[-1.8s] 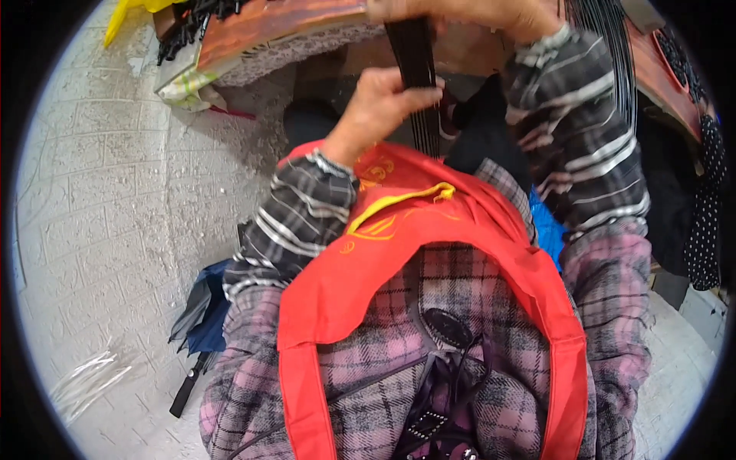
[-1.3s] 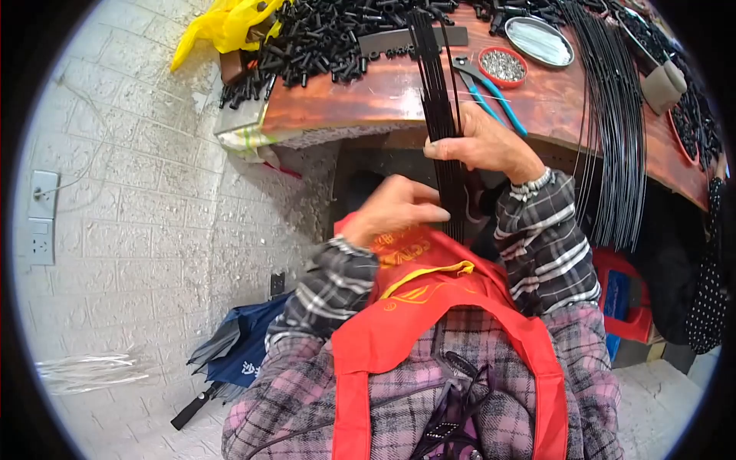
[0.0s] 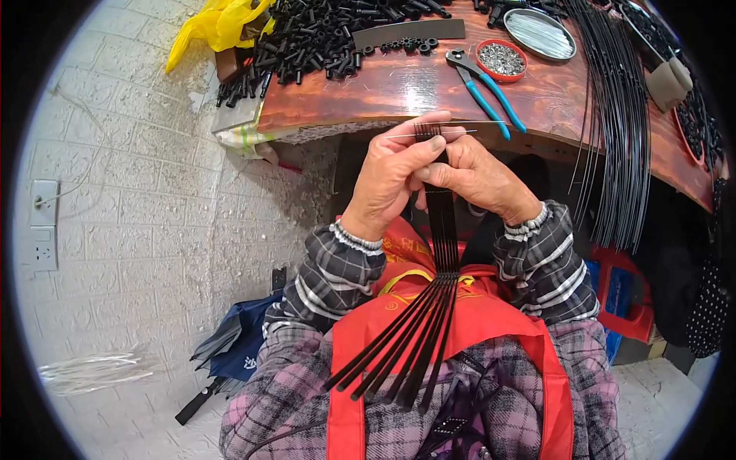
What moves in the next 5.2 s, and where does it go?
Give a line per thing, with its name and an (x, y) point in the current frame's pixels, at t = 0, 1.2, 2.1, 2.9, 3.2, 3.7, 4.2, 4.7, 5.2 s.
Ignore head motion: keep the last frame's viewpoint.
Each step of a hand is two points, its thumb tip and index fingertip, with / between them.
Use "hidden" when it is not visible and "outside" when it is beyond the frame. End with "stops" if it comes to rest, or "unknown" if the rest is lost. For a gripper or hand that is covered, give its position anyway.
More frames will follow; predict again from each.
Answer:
bundle of black umbrella ribs: (443, 224) (438, 226) (441, 223) (445, 216) (443, 214) (440, 215) (446, 214) (450, 209) (445, 215)
left hand: (440, 150)/(449, 127) (439, 146)/(448, 129) (427, 152)/(429, 144) (431, 144)/(432, 138) (432, 154)/(436, 144) (323, 85)/(323, 77) (365, 13)/(353, 7) (334, 7)/outside (339, 23)/(328, 23)
right hand: (427, 175)/(425, 193) (454, 179)/(465, 182) (431, 177)/(426, 186) (433, 169)/(426, 180) (433, 172)/(428, 185) (437, 177)/(434, 189) (440, 180)/(437, 191) (444, 172)/(441, 186) (437, 179)/(436, 193)

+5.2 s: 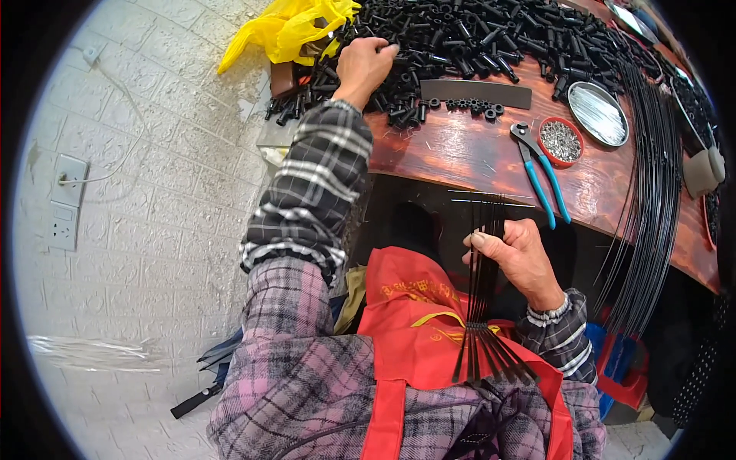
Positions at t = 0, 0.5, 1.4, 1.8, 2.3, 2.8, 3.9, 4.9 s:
short black plastic umbrella runner: hidden hidden hidden (432, 147) (466, 171) (474, 177) (474, 176) (471, 169)
long black plastic umbrella runner: hidden hidden hidden (404, 166) (438, 186) (442, 193) (437, 204) (443, 203)
left hand: (404, 57)/(392, 53) (379, 27)/(375, 10) (405, 124)/(397, 118) (430, 157)/(432, 132) (464, 176)/(471, 157) (469, 184)/(479, 163) (467, 199)/(475, 180) (468, 186)/(474, 177)
right hand: (482, 248)/(476, 258) (487, 251)/(482, 260) (484, 250)/(480, 266) (484, 244)/(477, 253) (487, 239)/(480, 246) (489, 237)/(481, 245) (484, 236)/(474, 241) (485, 216)/(485, 232)

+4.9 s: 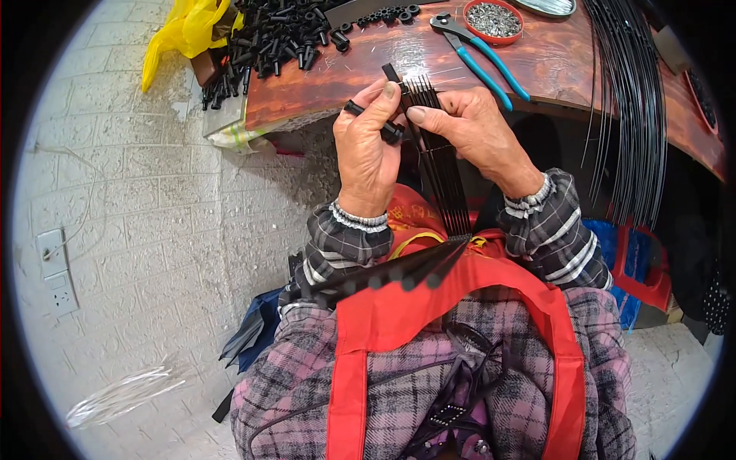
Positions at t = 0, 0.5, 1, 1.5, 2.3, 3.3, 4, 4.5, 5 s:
short black plastic umbrella runner: (393, 77) (402, 77) (406, 75) (402, 75) (400, 76) (406, 83) (423, 76) (428, 70) (420, 78)
long black plastic umbrella runner: (375, 121) (381, 122) (384, 121) (383, 121) (378, 121) (384, 127) (389, 124) (367, 127) (380, 35)
left hand: (394, 95)/(400, 85) (405, 96)/(408, 88) (406, 98)/(404, 87) (404, 95)/(405, 86) (396, 95)/(402, 80) (399, 100)/(393, 70) (422, 110)/(405, 71) (386, 98)/(398, 90) (383, 26)/(400, 18)
right hand: (422, 120)/(433, 138) (429, 119)/(432, 134) (427, 129)/(424, 132) (426, 128)/(422, 130) (432, 118)/(457, 144) (437, 121)/(443, 124) (444, 112)/(427, 87) (447, 104)/(435, 93) (441, 112)/(432, 109)

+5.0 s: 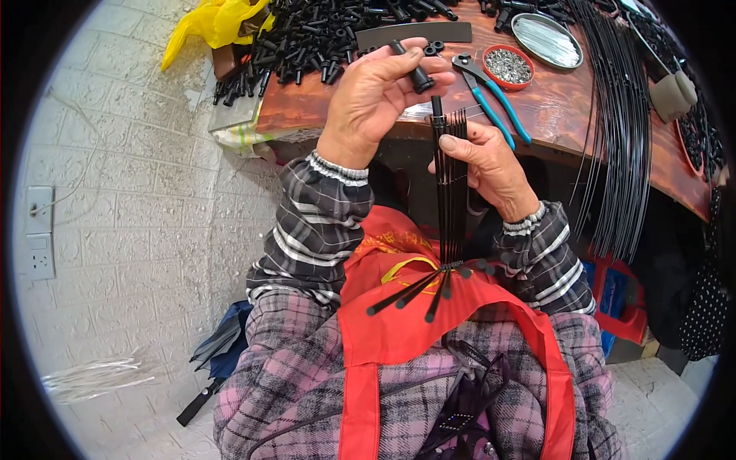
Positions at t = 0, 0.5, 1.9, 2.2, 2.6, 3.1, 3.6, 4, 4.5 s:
long black plastic umbrella runner: (411, 66) (429, 76) (440, 87) (444, 85) (444, 92) (442, 94) (440, 97) stops
left hand: (416, 58)/(430, 54) (439, 73)/(456, 68) (451, 98)/(460, 76) (448, 90)/(446, 35) (447, 135)/(465, 79) (444, 137)/(461, 84) (451, 139)/(462, 86) (449, 144)/(463, 94) (445, 147)/(455, 89)
right hand: (453, 145)/(443, 142) (456, 145)/(448, 144) (462, 143)/(453, 144) (464, 141)/(454, 142) (463, 142)/(453, 144) (461, 146)/(450, 145) (457, 150)/(446, 149) (459, 156)/(448, 155) (459, 157)/(448, 156)

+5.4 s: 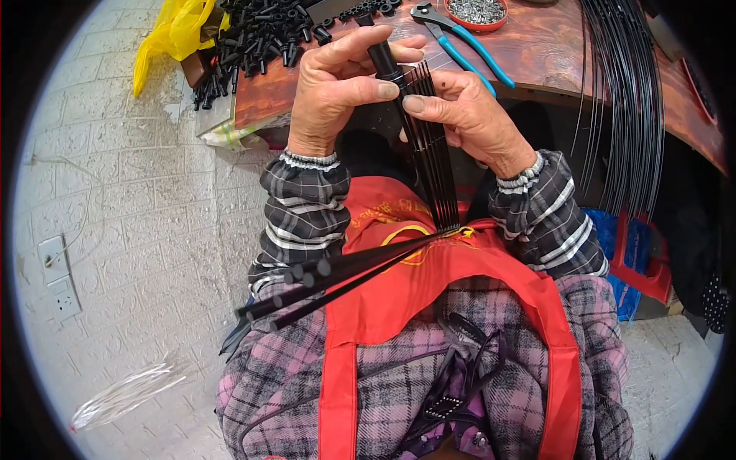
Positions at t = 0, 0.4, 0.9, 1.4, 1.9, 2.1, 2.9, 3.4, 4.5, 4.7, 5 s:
bundle of black umbrella ribs: (436, 172) (441, 176) (438, 175) (437, 170) (440, 159) (437, 161) (393, 154) stops
long black plastic umbrella runner: (382, 55) (378, 60) (383, 57) (393, 52) (397, 38) (391, 41) (329, 47) (335, 44) stops
left hand: (400, 99)/(401, 35) (396, 111)/(391, 44) (396, 108)/(392, 39) (410, 98)/(394, 20) (370, 78)/(349, 30) (368, 175)/(349, 62) (365, 80)/(354, 66) (358, 80)/(352, 65) stops
right hand: (423, 107)/(413, 109) (417, 114)/(406, 110) (417, 112)/(409, 111) (427, 98)/(421, 101) (430, 93)/(425, 95) (425, 99)/(417, 98) (372, 107)/(363, 67) (382, 109)/(406, 116) (386, 95)/(407, 117) (382, 96)/(406, 120) (383, 100)/(400, 119)

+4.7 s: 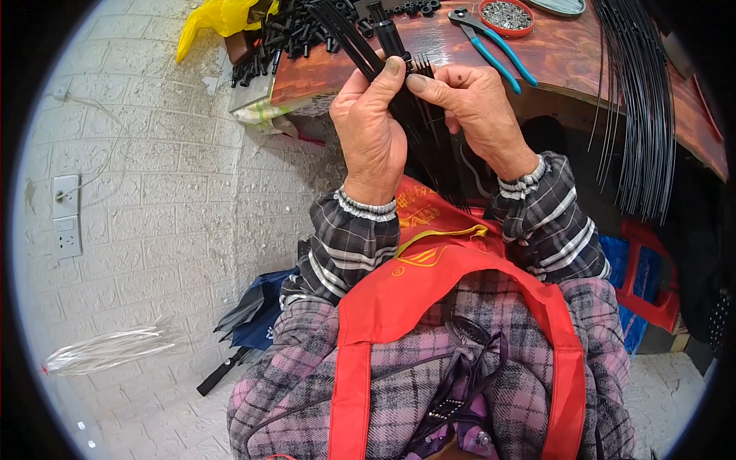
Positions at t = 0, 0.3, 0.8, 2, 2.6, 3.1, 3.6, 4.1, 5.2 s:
bundle of black umbrella ribs: (427, 136) (426, 137) (420, 141) (420, 141) (421, 142) (419, 141) (412, 141) (408, 133) (410, 134)
long black plastic umbrella runner: (389, 38) (387, 38) (380, 40) (376, 42) (377, 43) (373, 46) (366, 41) (360, 32) (365, 37)
left hand: (401, 69)/(401, 58) (401, 73)/(399, 59) (404, 71)/(399, 62) (393, 74)/(401, 66) (392, 75)/(403, 67) (388, 79)/(398, 68) (393, 72)/(384, 63) (377, 57)/(383, 50) (378, 67)/(389, 56)
right hand: (423, 88)/(441, 114) (423, 92)/(436, 113) (410, 88)/(434, 116) (419, 95)/(426, 113) (420, 96)/(441, 120) (416, 90)/(429, 113) (404, 87)/(414, 104) (398, 78)/(408, 93) (410, 81)/(432, 104)

